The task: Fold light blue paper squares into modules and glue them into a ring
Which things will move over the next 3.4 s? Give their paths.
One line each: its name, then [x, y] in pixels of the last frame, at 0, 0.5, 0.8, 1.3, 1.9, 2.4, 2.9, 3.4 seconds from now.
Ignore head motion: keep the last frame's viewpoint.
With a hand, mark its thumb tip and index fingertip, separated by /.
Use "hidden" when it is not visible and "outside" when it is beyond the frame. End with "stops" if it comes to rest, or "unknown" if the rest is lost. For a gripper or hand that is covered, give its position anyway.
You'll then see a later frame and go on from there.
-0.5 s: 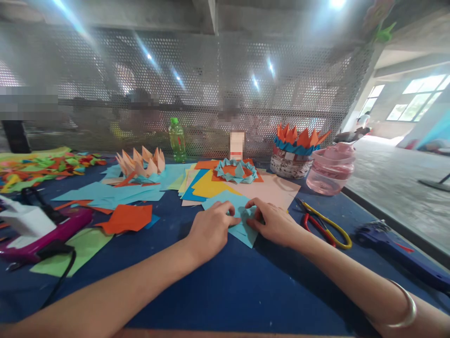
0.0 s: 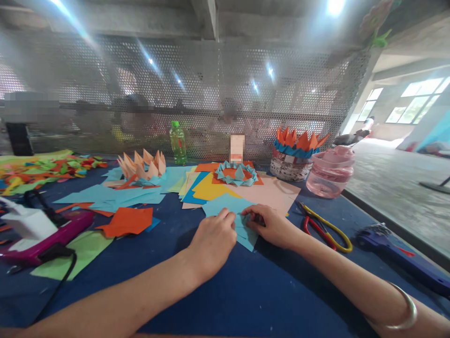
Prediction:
folded light blue paper module: [241, 223] [241, 225] [246, 232] [242, 231] [242, 227] stops
left hand: [230, 230]/[231, 236] [232, 236]/[239, 239] [233, 245]/[247, 242] [227, 242]/[242, 242] [229, 247]/[242, 252] unknown
right hand: [249, 223]/[242, 216] [249, 224]/[241, 224] [259, 232]/[244, 233] [252, 234]/[244, 238] [246, 231]/[248, 233] stops

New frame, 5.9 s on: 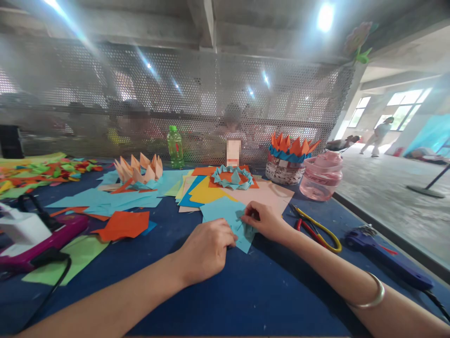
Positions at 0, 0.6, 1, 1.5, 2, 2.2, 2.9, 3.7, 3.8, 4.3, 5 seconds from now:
folded light blue paper module: [239, 223] [234, 218] [226, 208] [227, 211] [220, 208] [220, 207] [217, 208] [202, 197] [209, 200] [205, 195] [203, 193]
dark blue hot glue gun: [382, 254] [382, 254] [382, 254] [382, 254] [382, 254] [382, 249] [387, 240] [231, 203] [237, 209] [229, 221] [230, 222]
left hand: [224, 242]/[235, 253] [229, 224]/[230, 223] [229, 213]/[227, 212] [231, 212]/[231, 213] [225, 207]/[223, 209] [224, 206]/[222, 208] [223, 206]/[220, 209] [210, 194]/[209, 200] [211, 194]/[210, 200] [208, 194]/[208, 198] [206, 193]/[207, 196]
right hand: [243, 218]/[246, 218] [249, 199]/[245, 204] [233, 223]/[231, 224] [232, 226]/[238, 236] [308, 222]/[306, 225] [360, 240]/[372, 242] [372, 243]/[371, 235] [231, 212]/[233, 210] [232, 217]/[234, 215] [229, 229]/[237, 231] [230, 230]/[240, 233]

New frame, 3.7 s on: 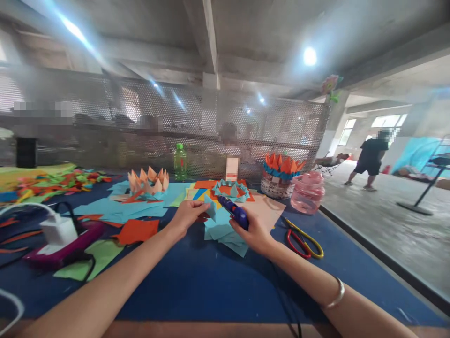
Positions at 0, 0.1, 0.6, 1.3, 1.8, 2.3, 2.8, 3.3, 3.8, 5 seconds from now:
folded light blue paper module: [210, 207] [216, 210] [212, 205] [211, 204] [210, 203] [208, 202] [204, 201] [208, 205] [211, 208] [199, 193]
dark blue hot glue gun: [236, 212] [240, 218] [233, 227] [233, 228] [233, 229] [232, 230] [240, 230] hidden hidden [331, 247]
light blue origami ring: [231, 192] [231, 192] [231, 192] [231, 192] [231, 192] [231, 192] [231, 192] [231, 192] [231, 192] [227, 221]
left hand: [218, 205]/[216, 210] [218, 205]/[216, 210] [215, 205]/[215, 208] [213, 204]/[214, 207] [211, 202]/[213, 205] [211, 200]/[211, 204] [207, 198]/[207, 202] [209, 203]/[211, 206] [210, 205]/[211, 211] [200, 190]/[200, 197]
right hand: [235, 221]/[236, 219] [235, 225]/[236, 224] [233, 235]/[239, 238] [233, 236]/[242, 240] [234, 236]/[243, 240] [234, 237]/[244, 242] [245, 238]/[248, 235] unknown

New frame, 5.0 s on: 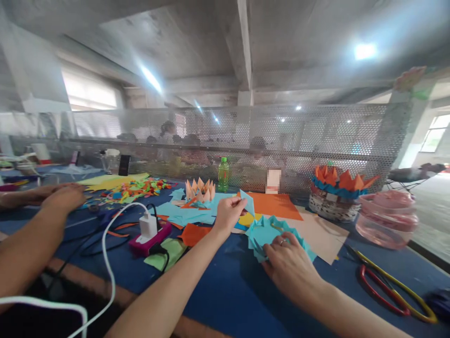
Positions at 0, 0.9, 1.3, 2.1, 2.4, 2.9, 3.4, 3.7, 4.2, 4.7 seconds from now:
folded light blue paper module: [247, 203] [283, 225] [285, 226] [285, 247] [286, 251] stops
light blue origami ring: [277, 237] [285, 245] [285, 243] [269, 233] [268, 233] [270, 232] [269, 233] [270, 235] [271, 238] [271, 239]
left hand: [248, 200]/[248, 207] [283, 226]/[282, 238] [284, 227]/[284, 235] [284, 247]/[279, 256] [283, 250]/[276, 258] [283, 254]/[278, 259] [284, 254]/[279, 259] [285, 255]/[277, 260] [286, 255]/[279, 261] [288, 258]/[279, 262]
right hand: [267, 259]/[268, 257] [295, 273]/[295, 265] [288, 269]/[292, 270] [293, 266]/[295, 277] [294, 268]/[296, 279] [295, 266]/[301, 282] [295, 267]/[303, 282] [293, 263]/[300, 275] [289, 261]/[296, 267] [289, 265]/[297, 269]

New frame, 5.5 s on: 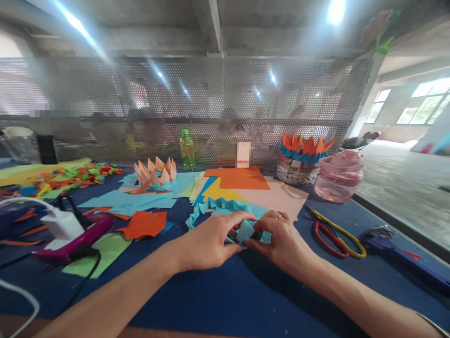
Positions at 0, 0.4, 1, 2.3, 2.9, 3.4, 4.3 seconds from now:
light blue origami ring: [228, 220] [226, 219] [225, 220] [235, 229] [241, 185] [236, 178] [238, 185]
left hand: [243, 251]/[262, 220] [241, 244]/[261, 226] [241, 247]/[260, 210] [249, 234]/[250, 200] [194, 169]/[200, 169] [228, 220]/[227, 209] [229, 224]/[225, 206]
right hand: [247, 241]/[253, 237] [248, 245]/[250, 236] [246, 241]/[254, 248] [245, 252]/[251, 247] [262, 210]/[259, 206] [245, 188]/[250, 186] [236, 225]/[246, 212]

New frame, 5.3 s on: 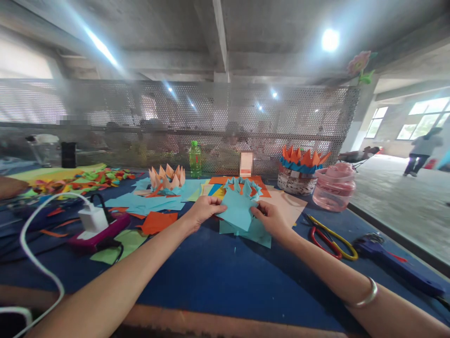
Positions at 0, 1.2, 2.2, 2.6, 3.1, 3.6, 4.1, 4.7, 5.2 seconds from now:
left hand: [231, 208]/[228, 209] [235, 203]/[236, 206] [238, 211]/[237, 206] [238, 212]/[237, 206] [238, 212]/[238, 207] [238, 212]/[238, 206] [239, 213]/[237, 207] [242, 221]/[240, 221] [242, 220]/[237, 223]
right hand: [251, 207]/[254, 215] [249, 208]/[248, 211] [247, 208]/[252, 215] [246, 208]/[252, 217] [247, 207]/[251, 216] [247, 208]/[254, 219] [247, 208]/[253, 218] [246, 210]/[252, 219] [242, 214]/[247, 218]

